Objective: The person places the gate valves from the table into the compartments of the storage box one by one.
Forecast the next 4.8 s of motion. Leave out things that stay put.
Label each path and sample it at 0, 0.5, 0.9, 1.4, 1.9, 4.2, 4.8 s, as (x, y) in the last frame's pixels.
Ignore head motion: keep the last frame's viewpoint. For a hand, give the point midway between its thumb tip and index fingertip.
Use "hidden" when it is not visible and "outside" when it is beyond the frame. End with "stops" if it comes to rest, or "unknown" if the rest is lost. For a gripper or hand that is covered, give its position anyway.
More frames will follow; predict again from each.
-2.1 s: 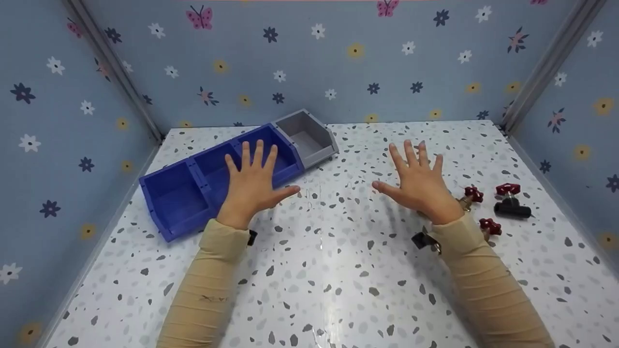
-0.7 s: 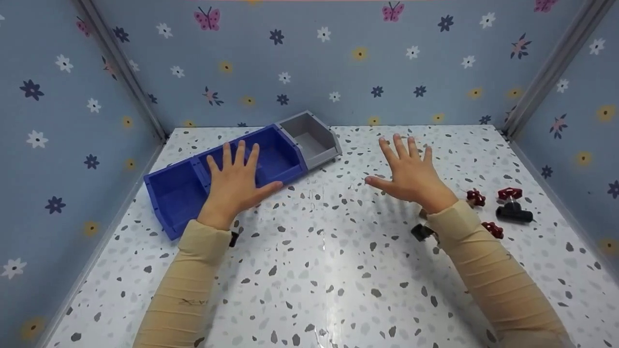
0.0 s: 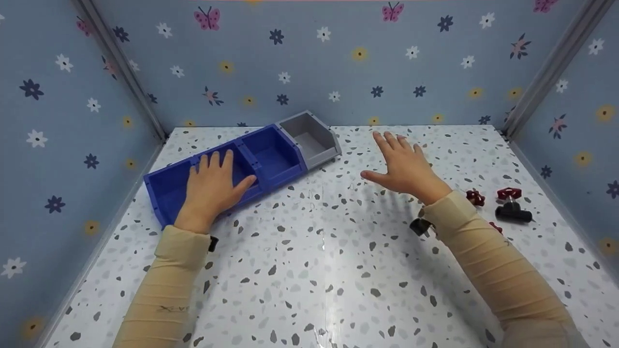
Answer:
blue and gray storage box: (248, 173) (248, 173) (248, 173) (248, 173) (248, 173) hidden (276, 173)
left hand: (235, 159) (215, 163) (204, 164) (186, 169) (166, 179) unknown
right hand: (361, 148) (357, 148) (354, 146) (351, 144) (347, 143) (346, 145) (355, 143)

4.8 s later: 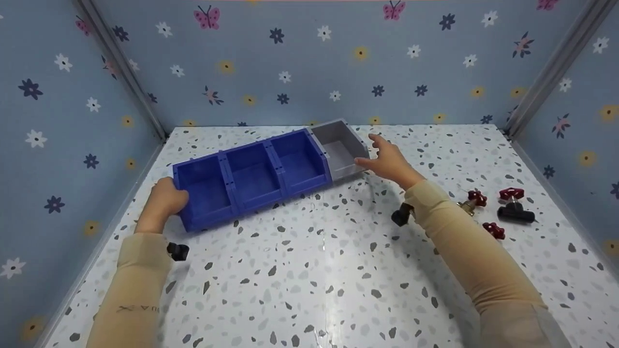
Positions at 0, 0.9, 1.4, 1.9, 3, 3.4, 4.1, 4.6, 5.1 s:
blue and gray storage box: (277, 173) (292, 177) (300, 176) (308, 175) (324, 170) (328, 170) stops
left hand: (170, 185) (187, 179) (194, 175) (203, 171) (223, 159) (227, 158) (231, 159) stops
right hand: (356, 143) (373, 145) (385, 151) (392, 154) (410, 159) (413, 162) (416, 167) (416, 170) (420, 159)

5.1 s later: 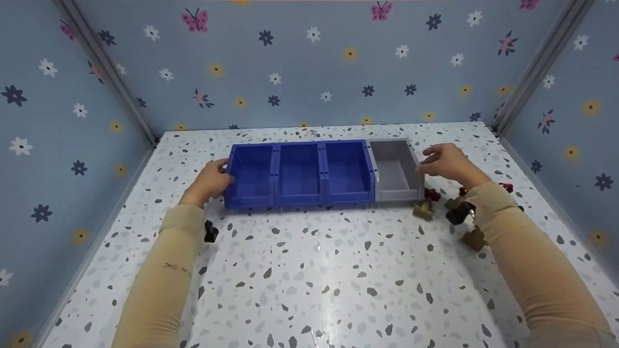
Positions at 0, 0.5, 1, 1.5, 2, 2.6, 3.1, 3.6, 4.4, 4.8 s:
right hand: (411, 157) (416, 149) (427, 147) (433, 146) (442, 146) (457, 150) (471, 157) (480, 166) (491, 186) (492, 195)

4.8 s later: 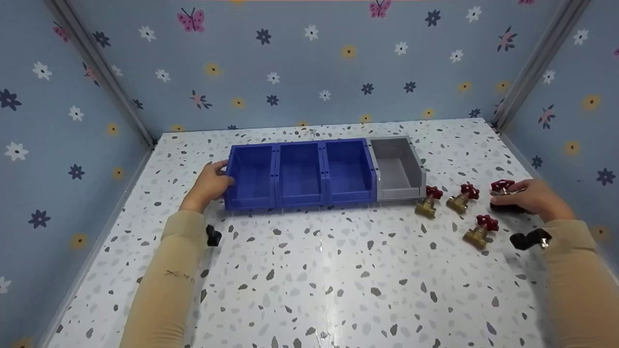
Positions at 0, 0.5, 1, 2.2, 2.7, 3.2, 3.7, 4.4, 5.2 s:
black gate valve with red handwheel: (505, 198) (505, 198) (504, 197) (500, 174) (495, 164) (490, 159) (484, 153) (476, 143) (462, 139)
right hand: (494, 192) (490, 200) (490, 198) (486, 173) (482, 163) (476, 158) (471, 152) (461, 144) (445, 140)

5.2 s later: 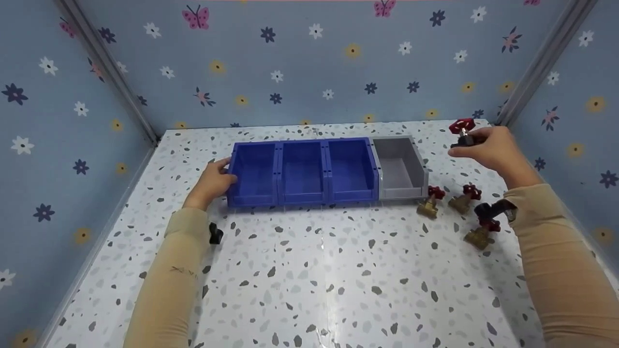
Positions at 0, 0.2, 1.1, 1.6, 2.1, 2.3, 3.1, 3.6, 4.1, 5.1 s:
black gate valve with red handwheel: (465, 138) (459, 137) (439, 133) (428, 135) (416, 138) (412, 138) (400, 146) (397, 150) (395, 153) (390, 163)
right hand: (448, 140) (443, 139) (423, 136) (411, 137) (400, 140) (397, 140) (385, 147) (384, 149) (385, 152) (381, 161)

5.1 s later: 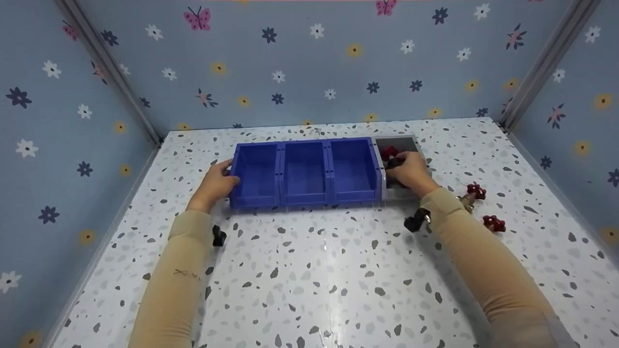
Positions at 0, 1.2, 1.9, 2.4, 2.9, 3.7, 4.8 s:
right hand: (384, 161) (384, 160) (384, 154) (389, 144) (394, 135) (411, 130) (437, 139)

